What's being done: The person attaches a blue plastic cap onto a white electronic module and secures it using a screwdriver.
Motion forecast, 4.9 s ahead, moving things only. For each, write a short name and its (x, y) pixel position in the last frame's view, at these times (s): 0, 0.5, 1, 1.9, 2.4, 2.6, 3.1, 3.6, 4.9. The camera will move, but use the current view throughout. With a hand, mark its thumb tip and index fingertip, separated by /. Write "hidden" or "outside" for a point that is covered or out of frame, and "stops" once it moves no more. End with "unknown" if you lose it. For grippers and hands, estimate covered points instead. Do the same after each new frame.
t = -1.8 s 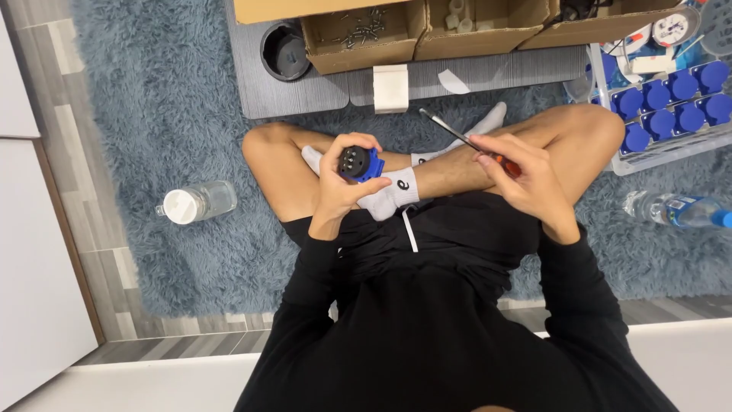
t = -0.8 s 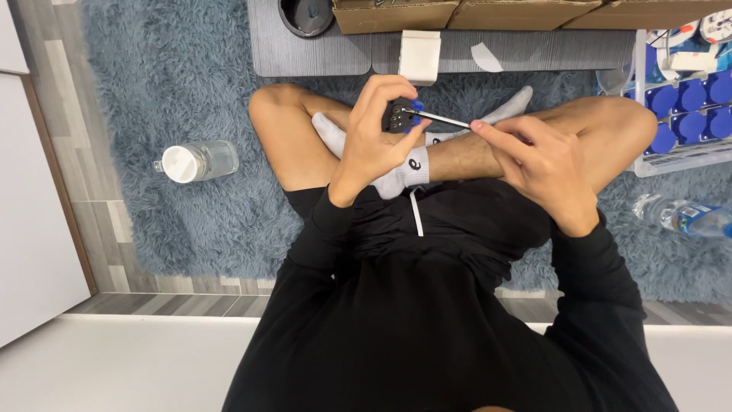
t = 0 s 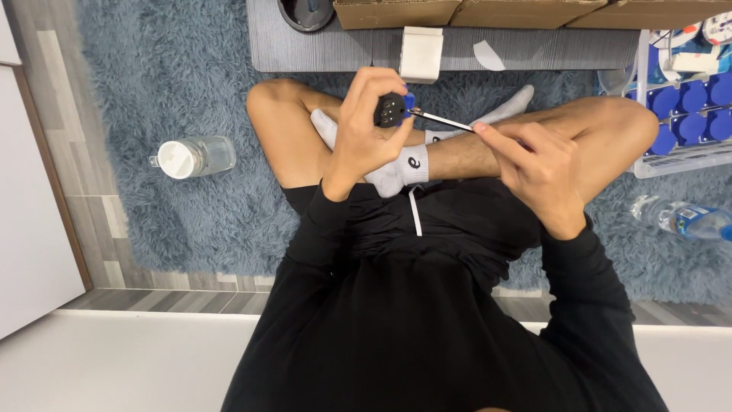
blue and black socket cap: (393, 110) (404, 114) (405, 119) (403, 110) (409, 122) (387, 108) (379, 105) (413, 117) (445, 144)
orange-handled screwdriver: (476, 129) (475, 132) (467, 147) (480, 135) (454, 167) (481, 145) (486, 139) (492, 153) (525, 116)
left hand: (409, 105)/(405, 93) (418, 113)/(417, 101) (407, 119)/(415, 107) (416, 116)/(415, 98) (413, 118)/(421, 112) (414, 108)/(399, 90) (413, 111)/(390, 87) (428, 136)/(419, 98) (432, 123)/(461, 117)
right hand: (497, 128)/(478, 121) (503, 125)/(474, 123) (468, 150)/(461, 135) (491, 125)/(470, 125) (459, 165)/(451, 154) (476, 150)/(470, 142) (487, 143)/(487, 145) (450, 153)/(472, 136) (482, 121)/(463, 119)

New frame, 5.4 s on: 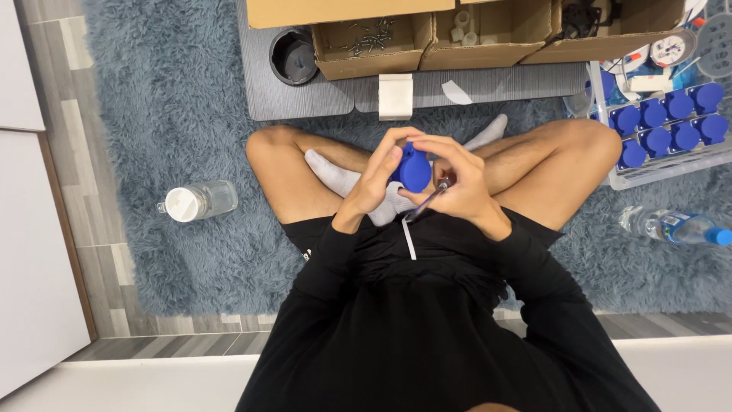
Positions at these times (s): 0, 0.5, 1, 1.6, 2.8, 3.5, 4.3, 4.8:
blue and black socket cap: (414, 169) (408, 155) (411, 159) (412, 150) (412, 149) (412, 150) (414, 154) (411, 159)
orange-handled screwdriver: (435, 193) (438, 189) (458, 167) (463, 159) (468, 167) (466, 169) (472, 172) (465, 175)
left hand: (396, 148)/(421, 131) (407, 159)/(413, 121) (429, 180)/(419, 135) (421, 170)/(412, 130) (409, 163)/(401, 120) (406, 163)/(397, 120) (417, 173)/(406, 127) (409, 165)/(406, 127)
right hand: (397, 189)/(413, 147) (411, 178)/(423, 133) (429, 156)/(430, 133) (436, 147)/(430, 129) (428, 161)/(431, 141) (433, 161)/(434, 134) (436, 161)/(432, 136) (426, 170)/(427, 149)

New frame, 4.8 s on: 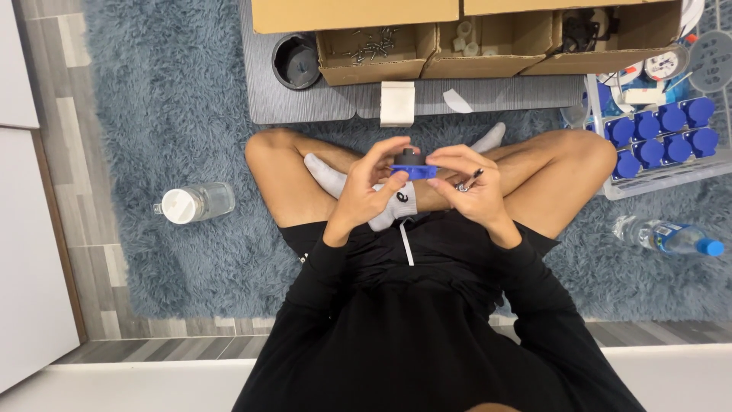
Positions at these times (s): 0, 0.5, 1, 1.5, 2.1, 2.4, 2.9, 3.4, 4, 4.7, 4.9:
blue and black socket cap: (412, 167) (414, 168) (414, 172) (420, 173) (405, 171) (374, 145) hidden hidden hidden hidden hidden
orange-handled screwdriver: (465, 184) (469, 182) (468, 185) (442, 198) (438, 194) (423, 194) (421, 184) (418, 184) (423, 194) stops
white plastic housing: (397, 103) (397, 103) (397, 103) (397, 103) (397, 103) (397, 103) (397, 103) (397, 103) (393, 107) (421, 147) (415, 152)
left hand: (410, 174)/(408, 136) (420, 189)/(413, 149) (423, 192)/(413, 155) (423, 188)/(410, 158) (423, 193)/(410, 146) (401, 158)/(369, 133) outside (384, 37)/(370, 17) (412, 128)/(388, 91) (423, 178)/(406, 129) (398, 161)/(401, 129)
right hand: (427, 179)/(428, 158) (431, 177)/(431, 152) (429, 182)/(436, 149) (411, 195)/(428, 148) (416, 188)/(426, 152) (420, 197)/(419, 180) (413, 187)/(413, 186) (411, 187)/(410, 185) (415, 165)/(413, 158) (426, 156)/(432, 122) (411, 174)/(427, 131)

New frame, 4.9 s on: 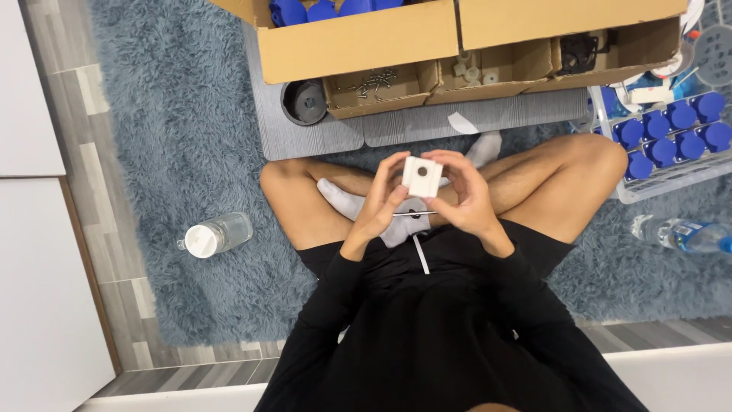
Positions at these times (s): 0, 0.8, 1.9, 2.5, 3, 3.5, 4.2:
left hand: (406, 186)/(407, 153) (435, 192)/(408, 144) (405, 189)/(406, 152) (410, 181)/(411, 147) (417, 191)/(410, 151) (425, 202)/(416, 150) (406, 181)/(410, 160)
right hand: (420, 198)/(433, 154) (444, 176)/(433, 161) (422, 201)/(420, 178) (424, 201)/(439, 155) (449, 175)/(434, 144) (432, 186)/(432, 153) (429, 203)/(421, 169)

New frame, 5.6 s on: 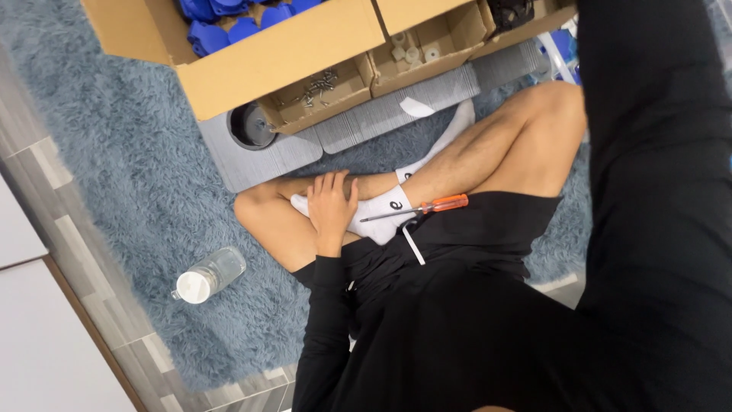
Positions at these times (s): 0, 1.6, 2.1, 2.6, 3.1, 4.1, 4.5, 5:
white module with blue cap: hidden hidden (440, 163) (396, 164) (382, 159) (380, 165) stops
small white plastic nut: hidden hidden hidden (387, 171) (371, 157) hidden hidden (366, 162)
left hand: (356, 181)/(348, 174) (351, 187)/(343, 179) (424, 208)/(412, 178) (383, 182)/(379, 156) (378, 168)/(377, 144) (375, 164)/(382, 160) (388, 164)/(385, 158) (381, 160)/(374, 148)

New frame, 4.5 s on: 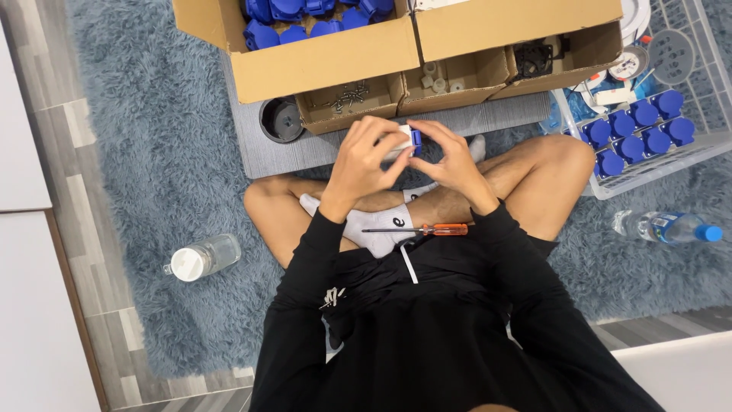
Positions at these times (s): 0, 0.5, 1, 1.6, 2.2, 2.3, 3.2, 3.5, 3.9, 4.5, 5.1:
orange-handled screwdriver: (416, 230) (416, 230) (416, 230) (416, 230) (416, 230) (416, 230) (416, 230) (407, 230) (463, 201) (496, 160) (495, 157)
white module with blue cap: (403, 142) (399, 142) (399, 142) (399, 141) (394, 141) (391, 145) stops
small white plastic nut: hidden (388, 142) hidden hidden (380, 131) (383, 128) (415, 86) hidden hidden hidden hidden
left hand: (408, 147)/(406, 140) (402, 143)/(398, 130) (389, 146)/(401, 140) (393, 145)/(399, 139) (381, 125)/(396, 115) (388, 126)/(394, 118) (425, 92)/(411, 97) (429, 86)/(414, 89) (403, 150)/(393, 138) (407, 157)/(399, 133) (409, 159)/(400, 134)
right hand: (403, 159)/(407, 122) (401, 159)/(405, 121) (400, 160)/(405, 121) (397, 160)/(402, 121) (400, 159)/(407, 119) (408, 158)/(416, 120) (440, 240)/(439, 223) (438, 236)/(439, 222) (500, 196)/(497, 189) (549, 156)/(544, 153) (535, 150)/(538, 149)

